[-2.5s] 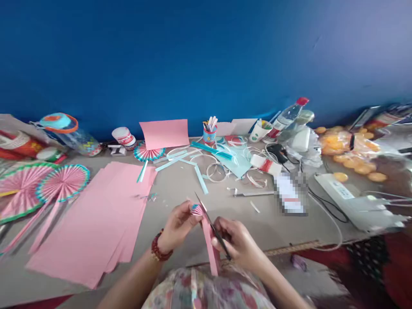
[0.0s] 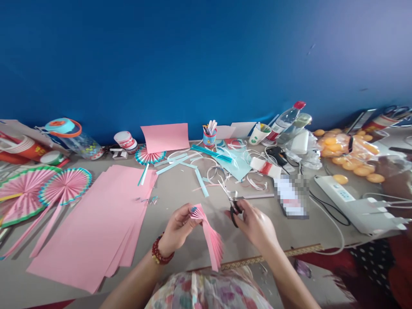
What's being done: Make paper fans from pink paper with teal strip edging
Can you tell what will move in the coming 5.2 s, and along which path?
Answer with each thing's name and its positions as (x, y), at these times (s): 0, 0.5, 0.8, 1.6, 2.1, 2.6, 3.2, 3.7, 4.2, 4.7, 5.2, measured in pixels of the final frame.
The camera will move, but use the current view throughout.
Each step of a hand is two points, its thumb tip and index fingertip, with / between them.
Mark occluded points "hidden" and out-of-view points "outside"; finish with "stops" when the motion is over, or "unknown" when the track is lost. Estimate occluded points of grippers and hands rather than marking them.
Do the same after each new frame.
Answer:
pleated pink paper with teal edging: (209, 233) (200, 235) (193, 235) (188, 241) (192, 226) (193, 215) (195, 208) (197, 204) (200, 201) (202, 192) (203, 191)
black-handled scissors: (232, 205) (236, 204) (240, 204) stops
left hand: (200, 218)/(201, 217) (196, 213)/(198, 208) (198, 214)/(202, 206) (198, 223)/(199, 222) (194, 204)/(201, 210) (201, 200)/(204, 209) (199, 206)/(202, 210) (198, 211)/(203, 211) (198, 212)/(203, 212) (196, 204)/(200, 197) (193, 201)/(197, 199)
right hand: (231, 211)/(237, 212) (245, 212)/(245, 202) (250, 211)/(246, 201) (204, 223)/(198, 209) (201, 203)/(203, 201) (201, 191)/(202, 194) (202, 190)/(205, 192) (204, 187)/(209, 189) (208, 183)/(213, 184) (215, 179)/(217, 179) (209, 186)/(210, 188)

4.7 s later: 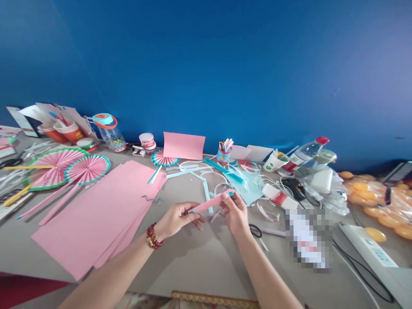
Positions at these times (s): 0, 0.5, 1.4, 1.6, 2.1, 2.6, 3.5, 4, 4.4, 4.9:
pleated pink paper with teal edging: (209, 204) (210, 204) (190, 223) (195, 235) (195, 235) (201, 236) (214, 224) (214, 223) (214, 223) (202, 197)
black-handled scissors: (250, 230) (250, 230) (241, 230) (241, 229) (248, 231) (208, 212) (223, 217) (222, 217) (222, 216) (237, 216)
left hand: (201, 214)/(204, 210) (198, 211)/(202, 210) (188, 199)/(187, 202) (198, 211)/(196, 214) (197, 213)/(194, 218) (194, 207)/(194, 209) (197, 213)/(197, 213) (196, 215)/(196, 214) (196, 214)/(195, 215) (190, 213)/(195, 209)
right hand: (224, 194)/(225, 195) (216, 200)/(217, 202) (249, 227)/(253, 228) (249, 242)/(252, 234) (256, 242)/(255, 238) (209, 216)/(208, 212) (234, 220)/(232, 214) (231, 220)/(230, 215) (231, 218)/(231, 213) (234, 224)/(235, 223)

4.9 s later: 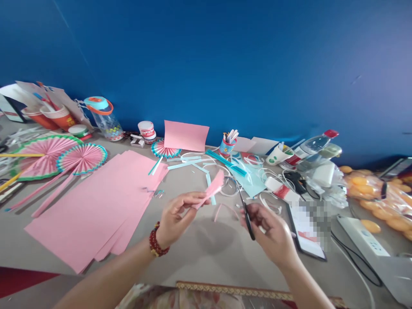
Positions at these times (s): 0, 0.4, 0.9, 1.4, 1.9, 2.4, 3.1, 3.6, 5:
pleated pink paper with teal edging: (210, 191) (208, 178) (203, 181) (199, 183) stops
black-handled scissors: (245, 210) (227, 243) (236, 254) (242, 260) (238, 250) (233, 245) (229, 242) (228, 242) (245, 232)
left hand: (197, 207)/(203, 203) (197, 203)/(198, 200) (199, 204)/(197, 193) (203, 207)/(202, 205) (205, 208)/(203, 206) (205, 209)/(203, 206) (205, 209)/(203, 207) (205, 210)/(204, 208) (201, 204)/(200, 204)
right hand: (242, 218)/(243, 216) (210, 245)/(209, 245) (210, 246)/(211, 248) (216, 252)/(206, 251) (214, 250)/(208, 251) (212, 249)/(209, 254) (210, 248)/(210, 254) (208, 247)/(210, 254) (218, 234)/(226, 242)

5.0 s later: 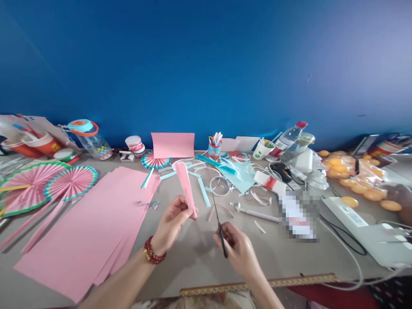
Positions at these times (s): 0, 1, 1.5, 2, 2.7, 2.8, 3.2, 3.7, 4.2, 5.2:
pleated pink paper with teal edging: (187, 189) (194, 193) (193, 191) (192, 189) (201, 193) (205, 197) (204, 204) (203, 199) (185, 178) (184, 183)
black-handled scissors: (220, 226) (236, 221) (241, 223) stops
left hand: (192, 208)/(191, 208) (193, 206)/(192, 205) (191, 203)/(191, 202) (191, 202)/(191, 200) (196, 209)/(197, 209) (196, 213)/(198, 212) (196, 213)/(196, 214) (195, 205)/(192, 211) (168, 187)/(169, 186) (168, 187)/(174, 183)
right hand: (213, 234)/(221, 240) (242, 219)/(240, 222) (230, 210)/(227, 214) (237, 202)/(233, 204) (206, 200)/(203, 190) (201, 199)/(199, 195) (210, 195)/(210, 196) (224, 185)/(224, 189) (222, 212)/(223, 221) (221, 215)/(214, 214)

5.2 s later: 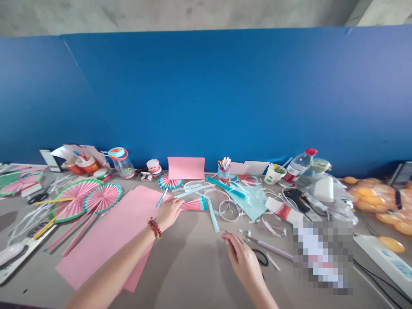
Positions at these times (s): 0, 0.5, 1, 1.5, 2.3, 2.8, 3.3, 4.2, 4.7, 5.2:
pleated pink paper with teal edging: (194, 205) (194, 205) (197, 201) (197, 201) (191, 216) (191, 215) (191, 216) (189, 217) (186, 218) (199, 233)
left hand: (180, 208)/(185, 204) (181, 206)/(184, 207) (180, 206)/(183, 206) (180, 205)/(184, 206) (196, 223)/(198, 221) (195, 223)/(195, 225) (196, 224)/(197, 225) (191, 221)/(192, 223) (195, 227)/(198, 226) (201, 227)/(202, 238)
right hand: (229, 242)/(222, 240) (220, 250)/(215, 248) (225, 246)/(220, 248) (226, 240)/(223, 228) (204, 226)/(203, 229) (204, 227)/(204, 230) (203, 228)/(204, 232) (202, 234)/(199, 233) (203, 232)/(201, 235) (202, 226)/(204, 229)

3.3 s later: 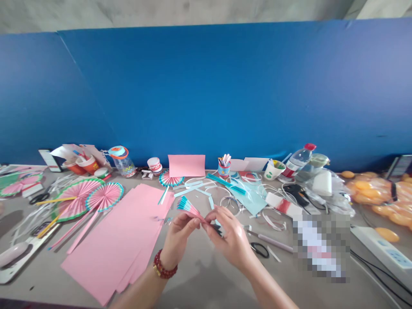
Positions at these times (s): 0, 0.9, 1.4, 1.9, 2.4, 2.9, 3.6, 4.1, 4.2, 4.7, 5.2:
pleated pink paper with teal edging: (194, 211) (192, 212) (189, 213) (202, 227) (205, 224) stops
left hand: (199, 219)/(200, 220) (194, 216)/(195, 218) (198, 222)/(201, 221) (204, 222)/(206, 233) (206, 221)/(207, 231) (204, 219)/(206, 231) (204, 219)/(204, 231) (203, 220)/(206, 228) (204, 221)/(207, 229) stops
right hand: (206, 222)/(207, 227) (205, 228)/(203, 227) (206, 226)/(204, 229) (206, 221)/(207, 223) (207, 221)/(209, 222) (208, 221)/(209, 220) (207, 219)/(208, 214) (208, 211)/(210, 206) (208, 212)/(209, 208) (206, 221)/(209, 220) (206, 220)/(208, 220)

